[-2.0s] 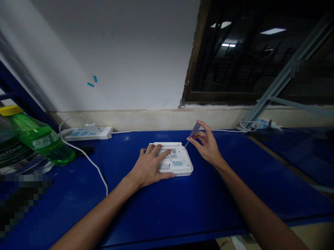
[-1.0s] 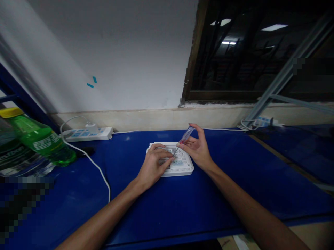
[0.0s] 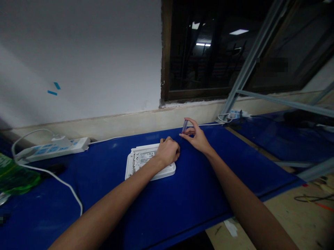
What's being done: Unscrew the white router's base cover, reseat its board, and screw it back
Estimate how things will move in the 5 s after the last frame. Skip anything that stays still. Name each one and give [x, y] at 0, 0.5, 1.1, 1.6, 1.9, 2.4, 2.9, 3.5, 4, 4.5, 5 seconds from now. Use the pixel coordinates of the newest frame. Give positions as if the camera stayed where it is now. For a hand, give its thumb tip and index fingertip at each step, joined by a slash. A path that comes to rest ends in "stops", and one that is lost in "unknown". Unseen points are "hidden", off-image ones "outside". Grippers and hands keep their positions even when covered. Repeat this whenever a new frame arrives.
small screwdriver with clear purple handle: [184, 129] [180, 130] [165, 146] stops
left hand: [178, 153]/[179, 153] [157, 182]/[159, 153] [152, 171]/[151, 150] stops
right hand: [181, 135]/[185, 119] [177, 137]/[182, 119] [165, 153]/[163, 136] [166, 150]/[162, 137] [163, 152]/[159, 140] [165, 153]/[160, 136] [163, 153]/[160, 135] [161, 152]/[161, 138] [162, 153]/[162, 139] [162, 153]/[162, 137] [164, 152]/[163, 136]

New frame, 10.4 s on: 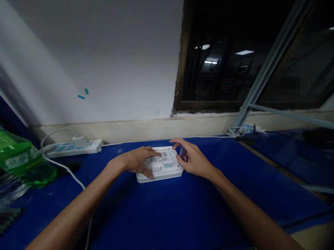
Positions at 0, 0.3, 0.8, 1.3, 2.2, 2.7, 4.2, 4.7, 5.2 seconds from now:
small screwdriver with clear purple handle: [182, 154] [179, 153] [182, 154] [182, 153] [184, 154] [182, 154] [181, 154] [178, 153] [187, 142]
left hand: [153, 179]/[162, 155] [154, 180]/[162, 155] [153, 180]/[163, 155] [153, 179]/[162, 155] [152, 178]/[162, 155] [153, 178]/[162, 155] [152, 178]/[162, 155] [153, 178]/[162, 155] [165, 174]/[169, 154]
right hand: [178, 157]/[171, 142] [172, 152]/[169, 150] [179, 157]/[170, 140] [177, 154]/[170, 142] [180, 155]/[172, 142] [178, 156]/[170, 144] [179, 157]/[172, 145] [179, 161]/[173, 144] [183, 150]/[187, 131]

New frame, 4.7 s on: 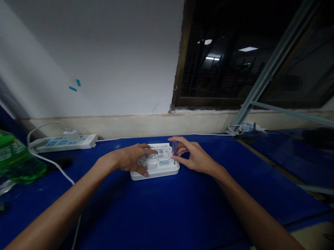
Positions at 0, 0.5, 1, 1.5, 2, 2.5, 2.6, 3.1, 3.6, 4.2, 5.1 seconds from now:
small screwdriver with clear purple handle: [175, 150] [184, 139] [189, 134] [199, 135] [199, 134] [184, 137] [178, 138] [183, 137] [175, 147] [172, 154] [173, 157]
tiny dark screw: hidden [171, 158] [163, 153] hidden hidden hidden hidden hidden hidden hidden hidden
left hand: [147, 176]/[158, 152] [160, 172]/[165, 151] [164, 154]/[165, 156] [185, 157]/[189, 160] [188, 160]/[191, 161] [140, 163]/[152, 154] [140, 161]/[152, 155] [153, 161]/[152, 156] [153, 185]/[161, 152] [159, 181]/[163, 150] [161, 181]/[164, 150]
right hand: [175, 159]/[170, 140] [179, 147]/[185, 128] [183, 141]/[193, 125] [196, 141]/[196, 128] [196, 141]/[196, 128] [180, 143]/[184, 127] [174, 143]/[177, 127] [178, 143]/[186, 127] [172, 156]/[173, 135] [171, 161]/[168, 146] [171, 162]/[161, 138]

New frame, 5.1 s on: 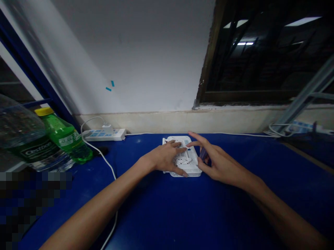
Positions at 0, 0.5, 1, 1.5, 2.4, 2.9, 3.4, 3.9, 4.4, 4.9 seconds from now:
left hand: [187, 178]/[189, 147] [187, 178]/[190, 146] [187, 179]/[189, 148] [187, 178]/[189, 148] [175, 176]/[180, 147] [175, 174]/[180, 146] stops
right hand: [199, 160]/[189, 134] [198, 160]/[187, 138] [197, 158]/[188, 142] [197, 158]/[188, 141] [197, 154]/[190, 143] [200, 157]/[189, 138] [199, 156]/[190, 140] [196, 154]/[190, 139] [201, 155]/[191, 137] [198, 156]/[189, 140]

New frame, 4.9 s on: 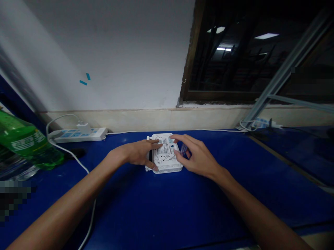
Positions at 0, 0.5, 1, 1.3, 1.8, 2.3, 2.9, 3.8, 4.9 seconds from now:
small screwdriver with clear purple handle: [183, 151] [184, 150] [184, 151] [184, 150] [182, 151] [182, 150] [180, 149] [184, 145] [203, 132]
right hand: [179, 152]/[170, 137] [179, 150]/[170, 136] [181, 152]/[170, 137] [179, 152]/[170, 135] [177, 152]/[169, 136] [179, 151]/[168, 137] [177, 152]/[169, 140] [181, 153]/[178, 135] [197, 136]/[200, 125]

